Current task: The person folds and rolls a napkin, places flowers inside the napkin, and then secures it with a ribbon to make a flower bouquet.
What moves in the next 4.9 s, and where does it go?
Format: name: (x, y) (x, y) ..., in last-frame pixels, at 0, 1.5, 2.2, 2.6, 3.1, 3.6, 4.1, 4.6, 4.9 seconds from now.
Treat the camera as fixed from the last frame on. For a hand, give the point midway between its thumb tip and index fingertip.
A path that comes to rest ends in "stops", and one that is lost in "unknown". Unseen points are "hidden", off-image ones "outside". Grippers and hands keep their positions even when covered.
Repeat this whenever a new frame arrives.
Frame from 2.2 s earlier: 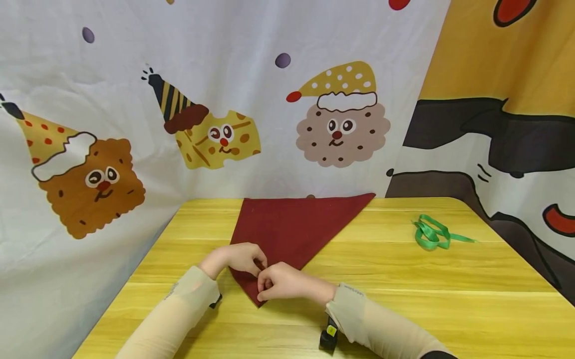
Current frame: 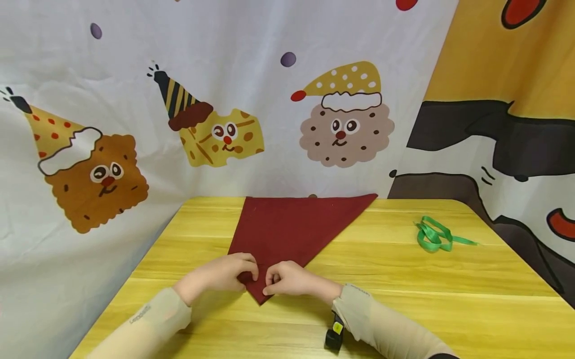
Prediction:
left hand: (250, 286) (255, 282) (256, 281) (256, 277) (259, 269) (268, 262) (275, 256) (278, 254) (281, 254)
right hand: (268, 294) (269, 293) (269, 288) (271, 286) (276, 281) (282, 274) (286, 269) (289, 267) (291, 268)

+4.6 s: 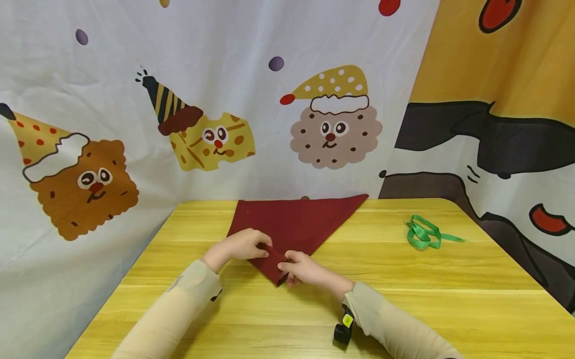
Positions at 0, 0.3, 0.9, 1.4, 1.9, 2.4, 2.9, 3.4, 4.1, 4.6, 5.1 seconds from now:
left hand: (270, 256) (273, 256) (279, 256) (282, 257) (283, 257) (281, 254) (279, 263) (280, 264) (278, 268) stops
right hand: (281, 269) (283, 270) (294, 269) (286, 263) (283, 272) (286, 273) (292, 268) stops

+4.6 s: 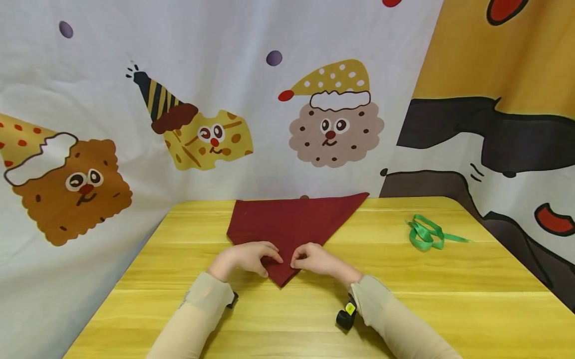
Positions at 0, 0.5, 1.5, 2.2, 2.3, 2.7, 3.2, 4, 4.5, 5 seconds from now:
left hand: (274, 270) (275, 271) (271, 272) (274, 264) (275, 263) (278, 258) (281, 252) (285, 244) (285, 246) (285, 253)

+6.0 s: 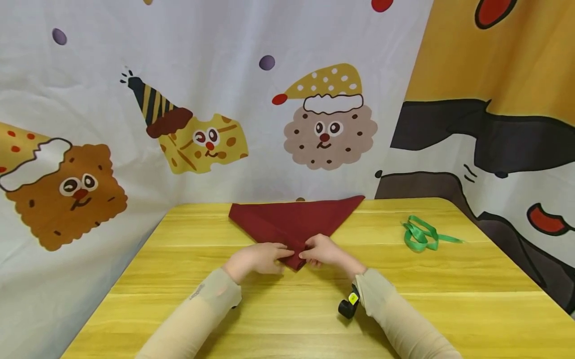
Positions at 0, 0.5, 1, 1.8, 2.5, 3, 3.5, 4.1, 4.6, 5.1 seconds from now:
dark red napkin: (293, 223) (295, 223) (295, 222) (295, 223) (296, 222) (296, 222) (296, 221) (299, 219) (308, 220) (308, 219)
right hand: (303, 257) (301, 252) (299, 264) (301, 264) (302, 262) (302, 260) (300, 263) (306, 247) (312, 240) (315, 238)

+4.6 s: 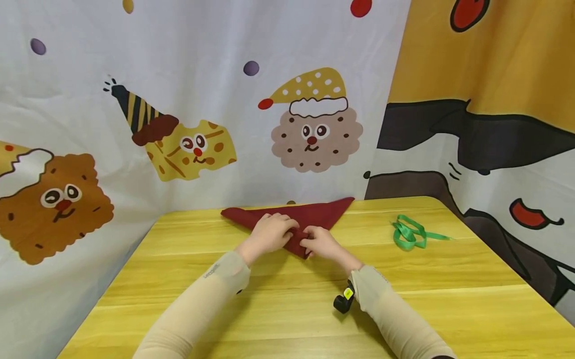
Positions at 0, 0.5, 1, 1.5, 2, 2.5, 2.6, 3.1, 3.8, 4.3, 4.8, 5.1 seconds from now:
right hand: (302, 242) (305, 241) (308, 240) (312, 240) (312, 238) (306, 250) (305, 252) (305, 256) (305, 263) (304, 271) (304, 267) (304, 265)

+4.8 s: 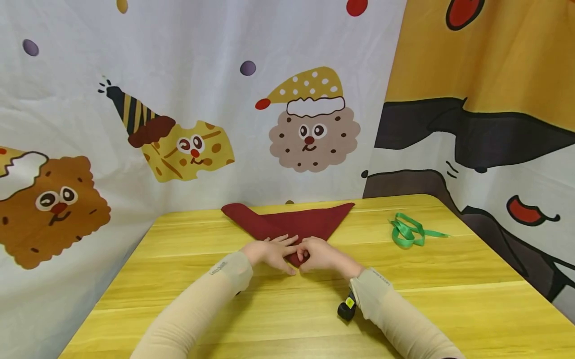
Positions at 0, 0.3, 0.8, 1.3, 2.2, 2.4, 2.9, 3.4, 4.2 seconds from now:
left hand: (301, 260) (300, 260) (299, 255) (299, 252) (294, 251) (295, 242) (299, 232) (305, 243) (318, 252)
right hand: (303, 267) (303, 265) (304, 260) (301, 259) (307, 249) (308, 245) (313, 239) (318, 237) (325, 238)

